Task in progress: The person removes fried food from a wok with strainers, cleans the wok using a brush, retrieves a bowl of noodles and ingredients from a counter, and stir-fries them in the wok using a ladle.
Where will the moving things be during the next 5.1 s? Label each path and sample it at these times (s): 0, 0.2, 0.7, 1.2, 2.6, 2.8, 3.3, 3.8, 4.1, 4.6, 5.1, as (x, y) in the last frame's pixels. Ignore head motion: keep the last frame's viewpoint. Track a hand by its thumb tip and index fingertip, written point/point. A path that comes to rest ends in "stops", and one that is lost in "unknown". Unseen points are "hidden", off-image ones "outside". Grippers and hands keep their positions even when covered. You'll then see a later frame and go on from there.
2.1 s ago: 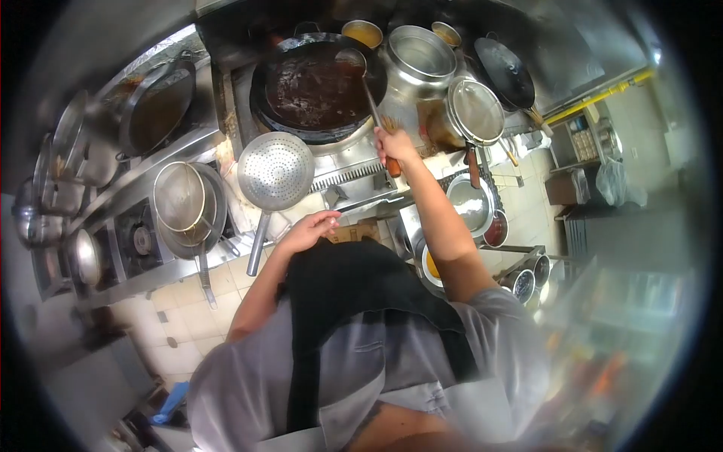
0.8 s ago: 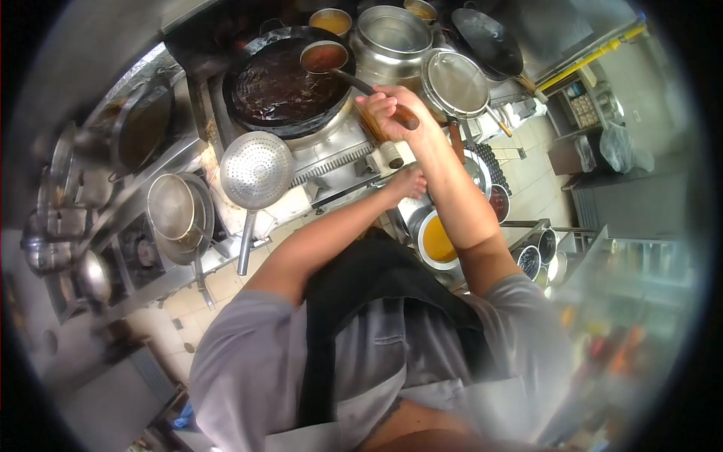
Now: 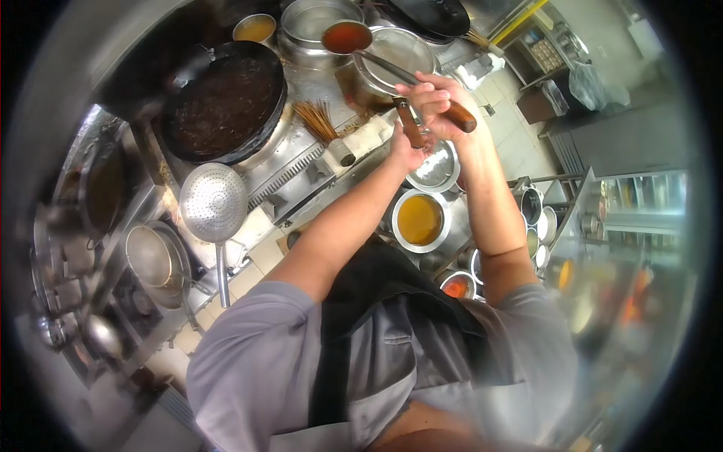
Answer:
long metal ladle with wooden handle: (386, 66) (420, 70) (439, 78) (390, 68) (260, 109) (263, 102) (285, 90) (380, 68) (427, 70) (429, 77) (282, 81)
left hand: (400, 118)/(426, 123) (405, 120)/(432, 127) (416, 116)/(432, 128) (436, 136)/(448, 145) (416, 156)/(422, 170) (380, 214)/(382, 222) (301, 234)/(315, 233) (306, 229)/(315, 232) (308, 226)/(318, 231) (299, 235)/(305, 238) (268, 261)/(275, 272)
right hand: (423, 74)/(402, 86) (450, 78)/(433, 88) (449, 105)/(448, 120) (399, 112)/(404, 122) (283, 105)/(277, 120) (288, 99)/(279, 115) (320, 88)/(307, 105) (423, 76)/(397, 88) (460, 80)/(440, 89) (433, 120)/(441, 128) (303, 116)/(317, 117)

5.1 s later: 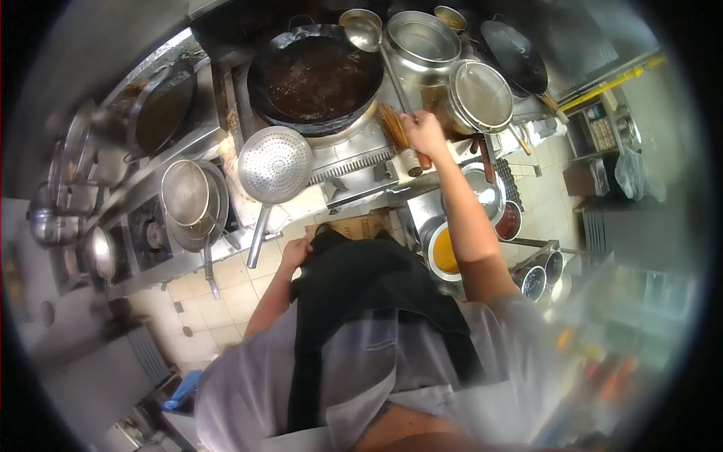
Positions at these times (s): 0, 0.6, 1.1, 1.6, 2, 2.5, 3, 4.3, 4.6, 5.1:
long metal ladle with wooden handle: (393, 79) (358, 95) (391, 88) (463, 85) (520, 113) (541, 138) (549, 132) (557, 124) (540, 126) (462, 78)
left hand: (309, 238)/(311, 251) (287, 281)/(292, 290) (299, 271)/(295, 275) (305, 270)/(302, 272) (318, 261)/(316, 267) (432, 211)/(432, 207) (469, 170)/(468, 164) (476, 203)/(480, 195) (445, 240)/(450, 236) (370, 230)/(377, 223)
right hand: (403, 116)/(411, 122) (382, 107)/(373, 116) (419, 97)/(406, 105) (494, 101)/(480, 107) (541, 128)/(529, 130) (537, 150)/(533, 161) (547, 152)/(544, 165) (556, 149)/(554, 165) (542, 160)/(543, 177) (473, 127)/(468, 136)

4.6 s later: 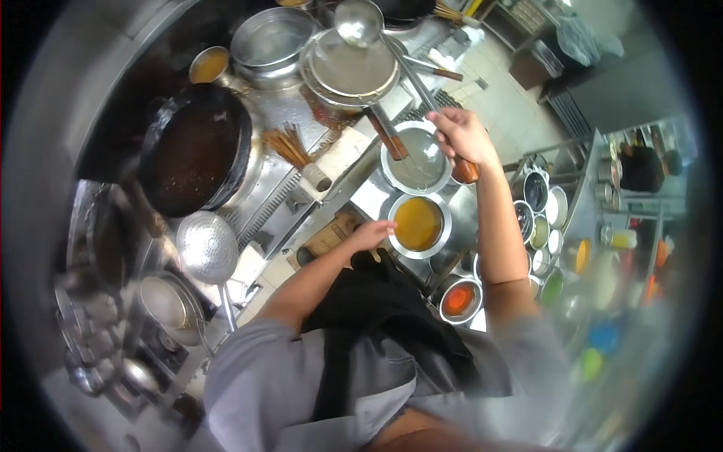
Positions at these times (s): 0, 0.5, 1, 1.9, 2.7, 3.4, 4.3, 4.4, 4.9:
long metal ladle with wooden handle: (407, 71) (260, 100) (210, 164) (200, 173) (313, 100) (384, 88) (202, 183) (201, 189) (184, 190)
left hand: (391, 233)/(396, 224) (297, 277)/(303, 265) (265, 307)/(268, 294) (275, 299)/(279, 288) (285, 284)/(288, 277) (295, 318)/(298, 316) (291, 328)/(295, 330) (291, 326)/(294, 327) (291, 321)/(295, 317)
right hand: (432, 113)/(444, 134) (305, 144)/(309, 155) (234, 186)/(247, 189) (224, 163)/(220, 179) (362, 96)/(342, 116) (400, 137)/(413, 139) (223, 192)/(229, 203) (219, 188)/(221, 200) (211, 177)/(205, 198)

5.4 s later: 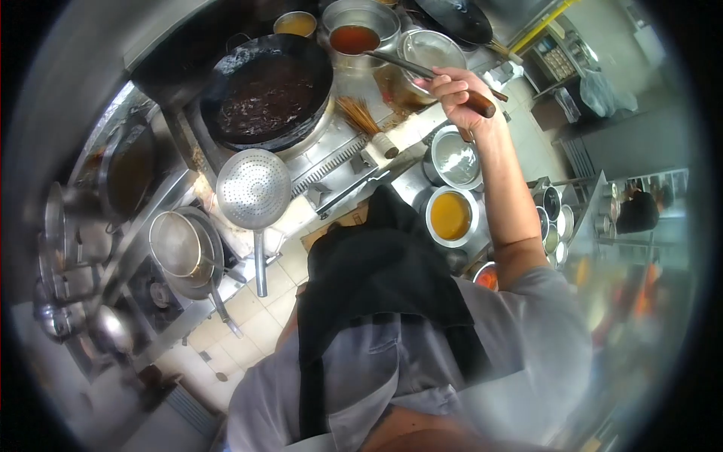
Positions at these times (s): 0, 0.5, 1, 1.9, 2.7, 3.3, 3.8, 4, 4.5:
long metal ladle with wooden handle: (401, 64) (472, 69) (452, 64) (305, 100) (386, 68) (470, 71) (447, 59) (373, 55) (303, 99)
left hand: (315, 285)/(316, 283) (320, 280)/(322, 276) (317, 283)/(318, 279) (315, 300)/(314, 297) (314, 285)/(312, 282) (313, 274)/(312, 274) (312, 277)/(310, 277) (307, 275)/(309, 275) (313, 294)/(311, 293)
right hand: (438, 69)/(419, 79) (493, 78)/(484, 85) (462, 106)/(467, 117) (327, 97)/(322, 110) (423, 69)/(405, 84) (496, 85)/(486, 93) (457, 108)/(460, 116) (394, 95)/(400, 107) (323, 113)/(325, 126)

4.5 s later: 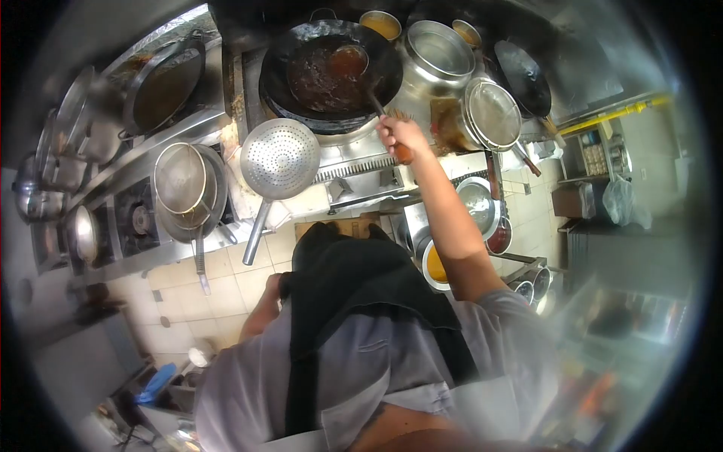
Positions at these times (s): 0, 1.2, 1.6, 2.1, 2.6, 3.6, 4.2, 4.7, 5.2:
long metal ladle with wooden handle: (372, 97) (501, 121) (528, 144) (507, 134) (462, 117) (358, 91) (449, 89) (529, 132) (524, 139)
white cloth: hidden hidden hidden hidden (339, 441) (288, 403) (293, 217) (328, 214) (328, 207)
left hand: (291, 281)/(290, 279) (295, 259)/(296, 258) (299, 259)/(298, 259) (304, 317)/(301, 320) (338, 425)/(342, 421) (281, 404)/(281, 395) (294, 205)/(294, 202) (328, 206)/(332, 202) (326, 201)/(330, 199)
right hand: (384, 118)/(381, 131) (528, 145)/(512, 147) (541, 162)/(531, 167) (505, 174)/(502, 176) (389, 118)/(400, 125) (383, 89)/(372, 101) (479, 107)/(465, 114) (549, 151)/(532, 150) (507, 176)/(510, 185)

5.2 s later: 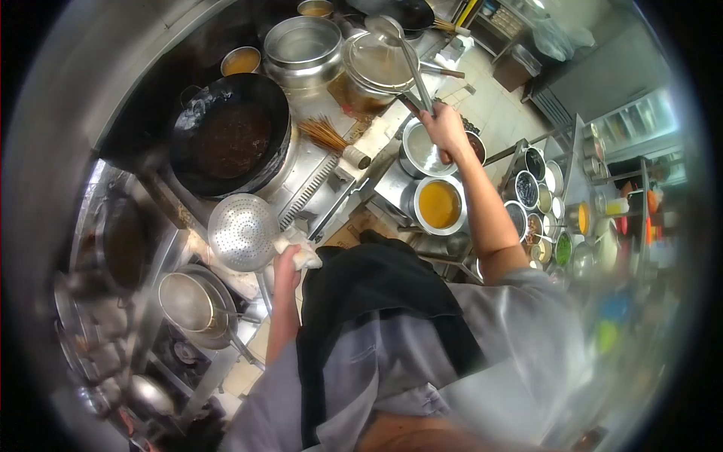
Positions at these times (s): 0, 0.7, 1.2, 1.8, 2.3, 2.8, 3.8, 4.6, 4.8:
long metal ladle with wooden handle: (413, 68) (272, 118) (266, 144) (291, 112) (355, 71) (436, 66) (433, 69) (216, 94) (219, 95)
white cloth: (299, 250) (296, 265) (310, 260) (319, 249) (325, 233) (384, 185) (343, 189) (273, 169) (276, 168)
left hand: (296, 245)/(298, 240) (298, 259)/(295, 252) (308, 254)/(305, 251) (317, 244)/(317, 244) (325, 228)/(322, 224) (384, 183)/(383, 177) (338, 182)/(337, 180) (265, 160)/(271, 156) (264, 161)/(266, 157)
right hand: (423, 112)/(433, 117) (298, 140)/(309, 139) (285, 133)/(282, 149) (317, 105)/(316, 120) (392, 67)/(384, 84) (461, 70)/(455, 82) (455, 118)/(457, 112) (251, 108)/(251, 104) (251, 106)/(251, 101)

